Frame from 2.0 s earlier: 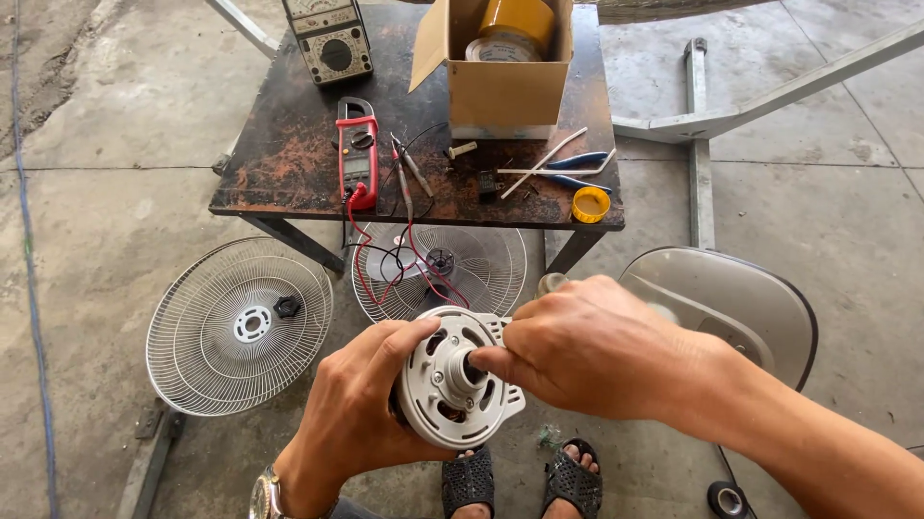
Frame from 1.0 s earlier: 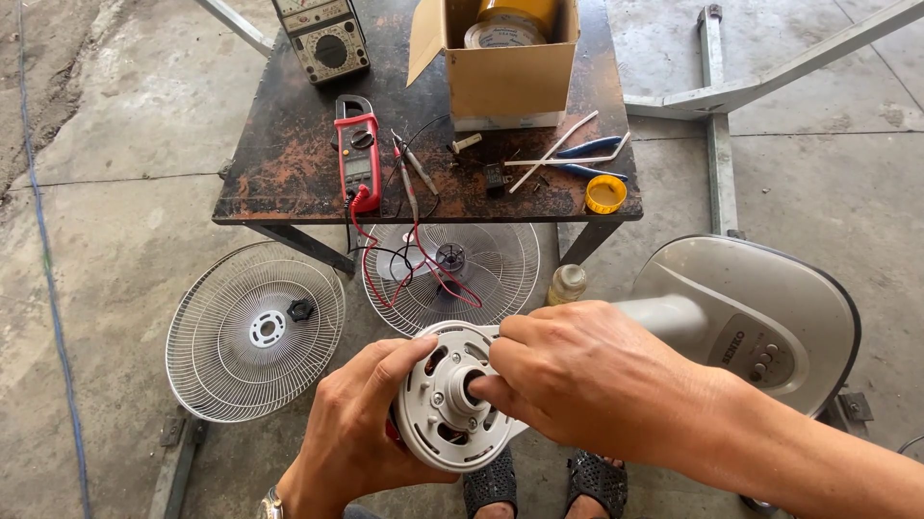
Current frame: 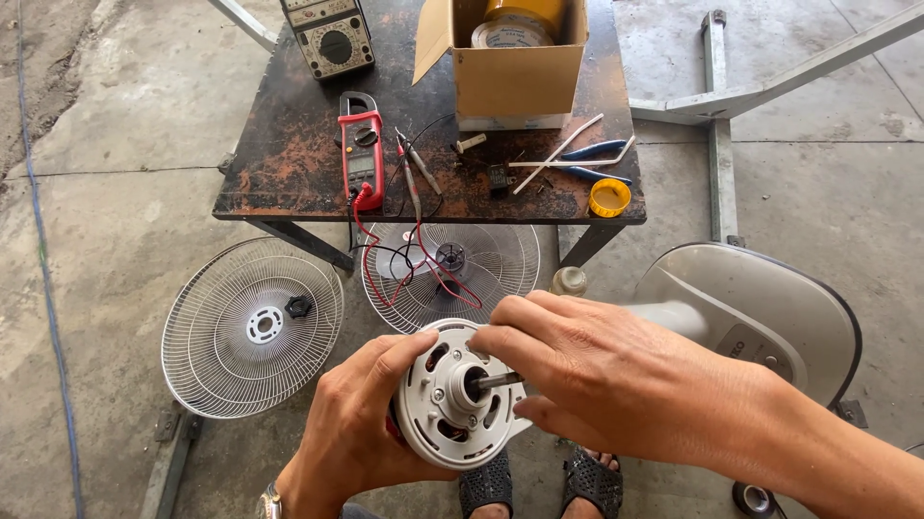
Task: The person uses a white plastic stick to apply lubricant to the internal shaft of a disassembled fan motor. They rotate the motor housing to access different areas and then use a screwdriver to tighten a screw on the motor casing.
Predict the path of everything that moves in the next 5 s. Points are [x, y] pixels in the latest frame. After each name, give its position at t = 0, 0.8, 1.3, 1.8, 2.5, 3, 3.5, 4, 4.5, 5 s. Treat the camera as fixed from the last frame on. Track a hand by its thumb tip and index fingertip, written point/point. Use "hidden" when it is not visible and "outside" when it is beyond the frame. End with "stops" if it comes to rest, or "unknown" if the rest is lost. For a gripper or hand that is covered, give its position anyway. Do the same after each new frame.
white pedestal fan with exposed motor and shaft: [461, 392] [462, 392] [458, 379] [456, 387] [447, 376] [447, 356] [458, 347] [461, 334] [465, 323] [472, 311]
left hand: [477, 445]/[430, 334] [478, 447]/[433, 335] [422, 385]/[430, 331] [430, 384]/[433, 330] [468, 430]/[422, 317] [458, 414]/[417, 303] [461, 413]/[427, 296] [473, 396]/[434, 274] [485, 385]/[443, 261] [492, 371]/[450, 246]
right hand: [520, 410]/[482, 361] [480, 413]/[521, 366] [493, 408]/[512, 361] [478, 402]/[517, 374] [473, 350]/[551, 354] [487, 341]/[511, 325] [482, 304]/[547, 306] [484, 292]/[549, 298] [492, 275]/[567, 304] [505, 253]/[567, 281]

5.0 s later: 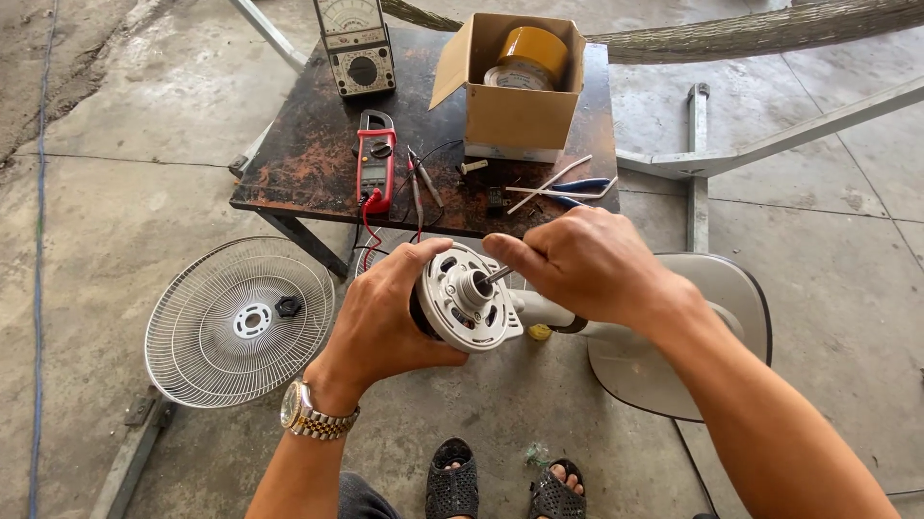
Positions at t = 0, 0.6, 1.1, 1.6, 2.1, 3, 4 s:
white pedestal fan with exposed motor and shaft: [465, 294] [470, 291] [471, 283] [476, 284] [481, 287] [517, 302] [568, 272]
left hand: [476, 352]/[452, 238] [482, 347]/[458, 232] [479, 334]/[458, 225] [486, 337]/[464, 224] [491, 340]/[469, 224] [526, 357]/[496, 240] [572, 312]/[546, 198]
right hand: [498, 246]/[547, 276] [499, 229]/[565, 285] [531, 276]/[528, 243] [521, 240]/[537, 268] [522, 245]/[547, 277] [556, 245]/[600, 296] [622, 196]/[639, 244]

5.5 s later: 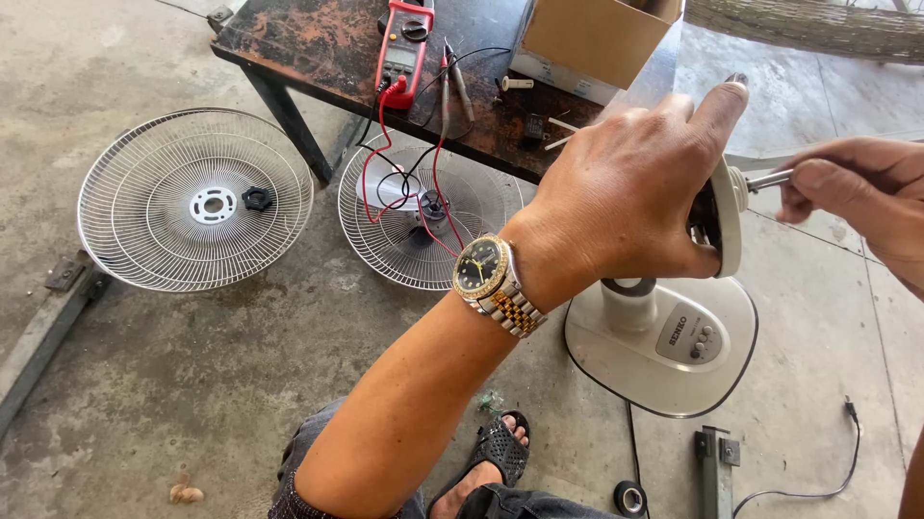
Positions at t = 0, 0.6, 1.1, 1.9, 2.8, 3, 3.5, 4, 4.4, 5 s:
white pedestal fan with exposed motor and shaft: [723, 209] [727, 209] [727, 210] [730, 209] [767, 216] [810, 227] [895, 206] outside outside outside
left hand: [709, 261]/[723, 120] [711, 258]/[724, 118] [712, 259]/[719, 130] [718, 262]/[731, 123] [760, 280]/[807, 115] [777, 295]/[860, 128] [895, 268]/outside [920, 267]/outside [909, 295]/outside outside
right hand: [803, 171]/[780, 170] [801, 184]/[785, 161] [805, 178]/[791, 175] [813, 173]/[793, 172] [878, 172]/[828, 216] [920, 188]/[921, 261] outside outside outside outside

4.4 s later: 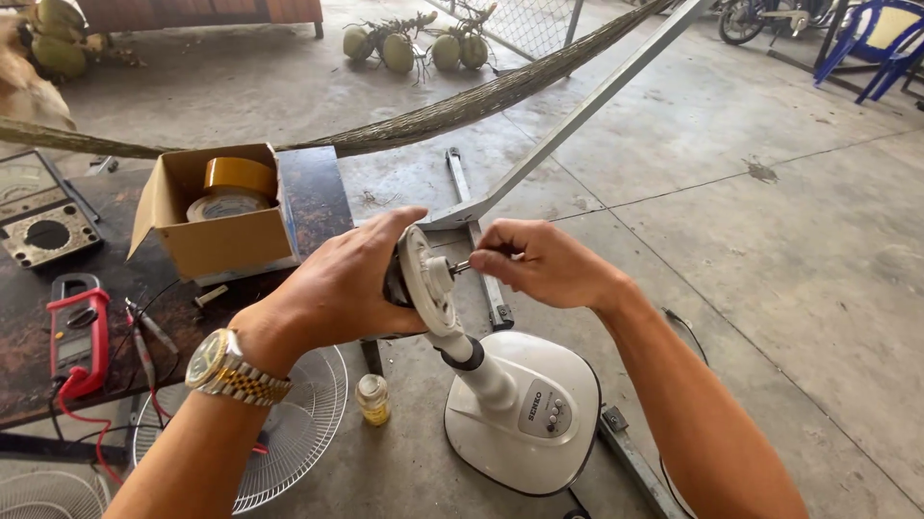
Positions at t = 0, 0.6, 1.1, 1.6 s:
white pedestal fan with exposed motor and shaft: [427, 283] [438, 285] [447, 292] [458, 285]
left hand: [436, 333]/[425, 212] [436, 335]/[435, 217] [439, 347]/[447, 222] [456, 340]/[460, 215]
right hand: [473, 258]/[491, 269] [480, 256]/[489, 270] [493, 264]/[497, 278] [500, 250]/[516, 295]

